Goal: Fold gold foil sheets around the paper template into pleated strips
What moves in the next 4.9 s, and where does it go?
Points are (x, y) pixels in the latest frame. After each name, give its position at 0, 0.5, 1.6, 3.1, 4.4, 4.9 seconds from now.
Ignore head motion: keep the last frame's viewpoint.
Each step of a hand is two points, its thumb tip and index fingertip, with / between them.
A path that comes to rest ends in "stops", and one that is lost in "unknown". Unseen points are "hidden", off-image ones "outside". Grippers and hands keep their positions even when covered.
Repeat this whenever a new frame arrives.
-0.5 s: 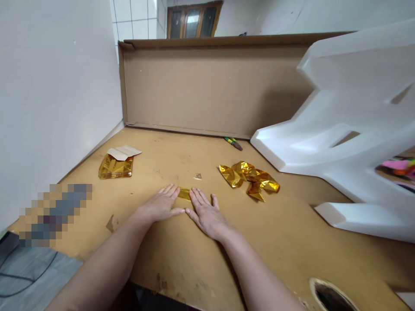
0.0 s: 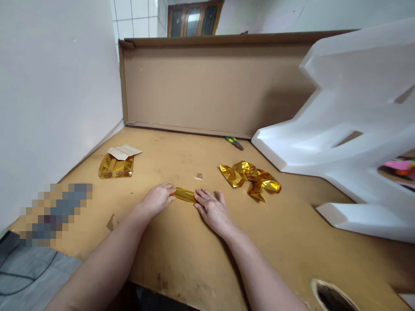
left hand: (172, 197)/(177, 193) (172, 193)/(174, 193) (182, 199)/(186, 196) (173, 192)/(170, 195) (170, 196)/(172, 194) (172, 192)/(173, 191)
right hand: (196, 202)/(189, 196) (194, 206)/(190, 199) (199, 195)/(195, 197) (199, 197)/(197, 200) stops

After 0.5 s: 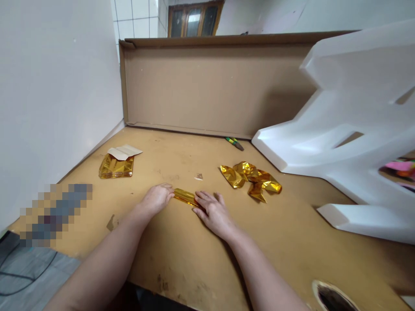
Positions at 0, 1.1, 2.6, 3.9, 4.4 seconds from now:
left hand: (172, 194)/(174, 194) (183, 199)/(186, 196) (173, 192)/(170, 195) (170, 196)/(172, 195) (172, 193)/(173, 192)
right hand: (194, 206)/(190, 199) (199, 195)/(195, 197) (199, 197)/(198, 201) stops

